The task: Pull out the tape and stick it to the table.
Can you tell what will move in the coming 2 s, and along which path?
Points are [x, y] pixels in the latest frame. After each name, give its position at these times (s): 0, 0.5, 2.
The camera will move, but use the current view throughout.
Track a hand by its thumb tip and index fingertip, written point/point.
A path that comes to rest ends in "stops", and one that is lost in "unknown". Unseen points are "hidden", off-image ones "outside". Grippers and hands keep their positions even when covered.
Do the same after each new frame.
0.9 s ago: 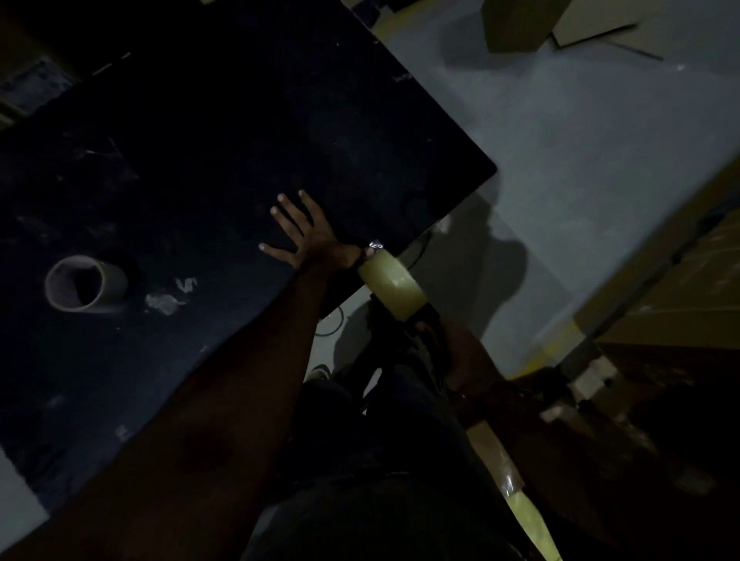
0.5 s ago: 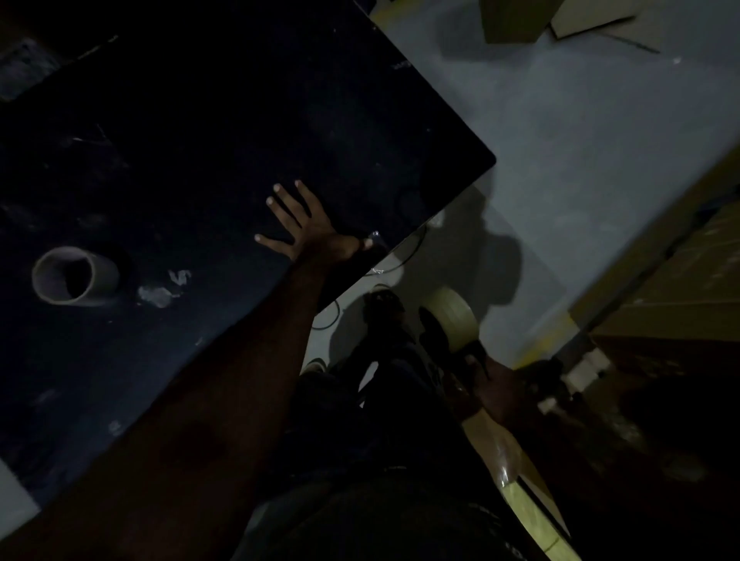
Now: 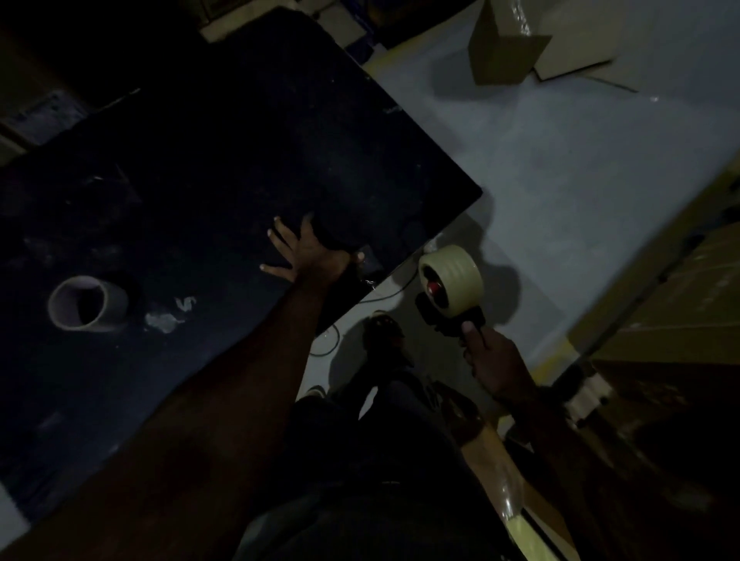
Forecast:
red tape dispenser with clear tape roll: [451, 289] [406, 220] [286, 167]
strip of clear tape: [365, 275] [314, 263] hidden
left hand: [366, 255]/[319, 220] [297, 251]/[293, 255] [171, 263]/[180, 271]
right hand: [465, 323]/[465, 351] [429, 250]/[423, 286] [296, 194]/[315, 216]

